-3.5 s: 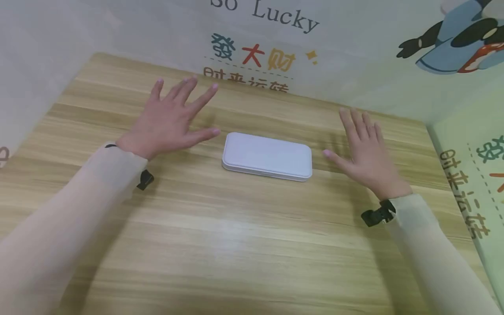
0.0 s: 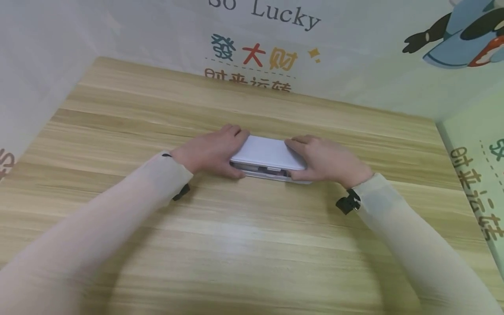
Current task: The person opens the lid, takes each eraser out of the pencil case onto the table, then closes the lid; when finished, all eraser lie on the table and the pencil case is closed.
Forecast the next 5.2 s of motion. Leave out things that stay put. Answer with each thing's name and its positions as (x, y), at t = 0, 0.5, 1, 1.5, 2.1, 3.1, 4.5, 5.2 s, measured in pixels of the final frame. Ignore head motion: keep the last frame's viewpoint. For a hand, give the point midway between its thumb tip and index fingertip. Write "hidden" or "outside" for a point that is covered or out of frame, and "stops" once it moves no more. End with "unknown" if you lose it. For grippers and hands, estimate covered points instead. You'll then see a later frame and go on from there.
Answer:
white pencil case lid: (268, 152) (272, 148) (277, 134) (278, 121) stops
salmon pink eraser: hidden hidden (295, 149) (295, 149) (295, 149) (295, 149) hidden (303, 143)
left hand: (241, 157) (237, 155) (234, 150) stops
right hand: (279, 158) (286, 155) (302, 139) (310, 117) (304, 120) (303, 125) (283, 152) (297, 143)

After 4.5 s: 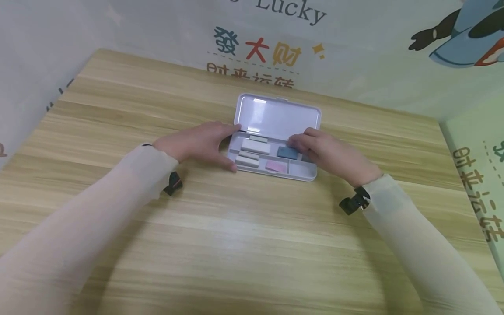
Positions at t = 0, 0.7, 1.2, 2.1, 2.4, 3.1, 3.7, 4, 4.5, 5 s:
salmon pink eraser: hidden (305, 140) (330, 126) (343, 126) stops
right hand: (284, 149) (299, 141) (321, 128) (332, 129) (332, 129) (332, 129) (313, 131) (288, 148) (280, 154) (279, 154)

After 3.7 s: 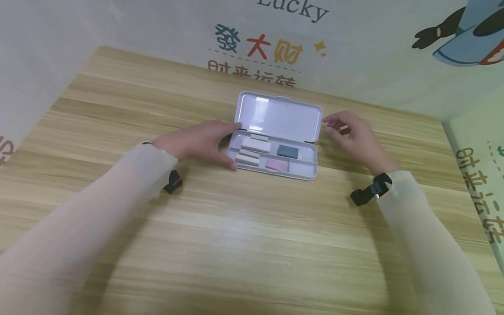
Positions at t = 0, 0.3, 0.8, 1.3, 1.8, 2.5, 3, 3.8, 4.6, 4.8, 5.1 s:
blue eraser: (287, 151) (287, 151) (288, 151) (289, 151) (292, 149) (300, 138) (339, 120) (368, 127) stops
right hand: (314, 129) (288, 146) (280, 153) (280, 152) (282, 151) (291, 143) (326, 124) (353, 128) stops

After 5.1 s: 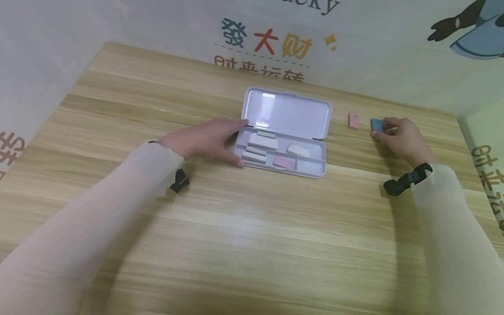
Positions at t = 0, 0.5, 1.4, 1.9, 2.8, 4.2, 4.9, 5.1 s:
white eraser: (298, 151) (298, 151) (297, 150) (298, 151) (298, 151) (322, 130) (388, 128) (399, 131)
right hand: (362, 126) (333, 125) (289, 148) (290, 150) (290, 151) (314, 132) (373, 129) (383, 132)

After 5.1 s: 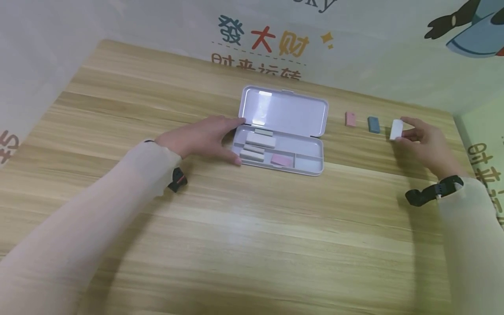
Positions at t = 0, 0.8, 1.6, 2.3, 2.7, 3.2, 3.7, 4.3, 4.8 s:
right hand: (380, 130) (384, 131) (384, 131) (309, 140) (278, 160) (270, 162) (269, 161) (272, 164) (271, 158)

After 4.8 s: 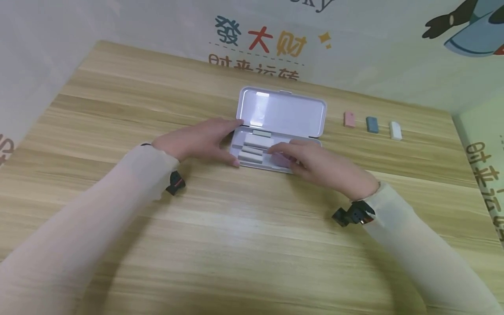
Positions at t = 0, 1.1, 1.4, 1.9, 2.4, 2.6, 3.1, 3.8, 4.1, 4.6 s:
lilac pink eraser: (281, 159) (328, 139) (372, 132) (416, 132) (417, 136) (418, 135) (416, 136) stops
right hand: (269, 159) (317, 139) (358, 132) (397, 133) (400, 135) (401, 135) (401, 135) (401, 137) (398, 128) (315, 131)

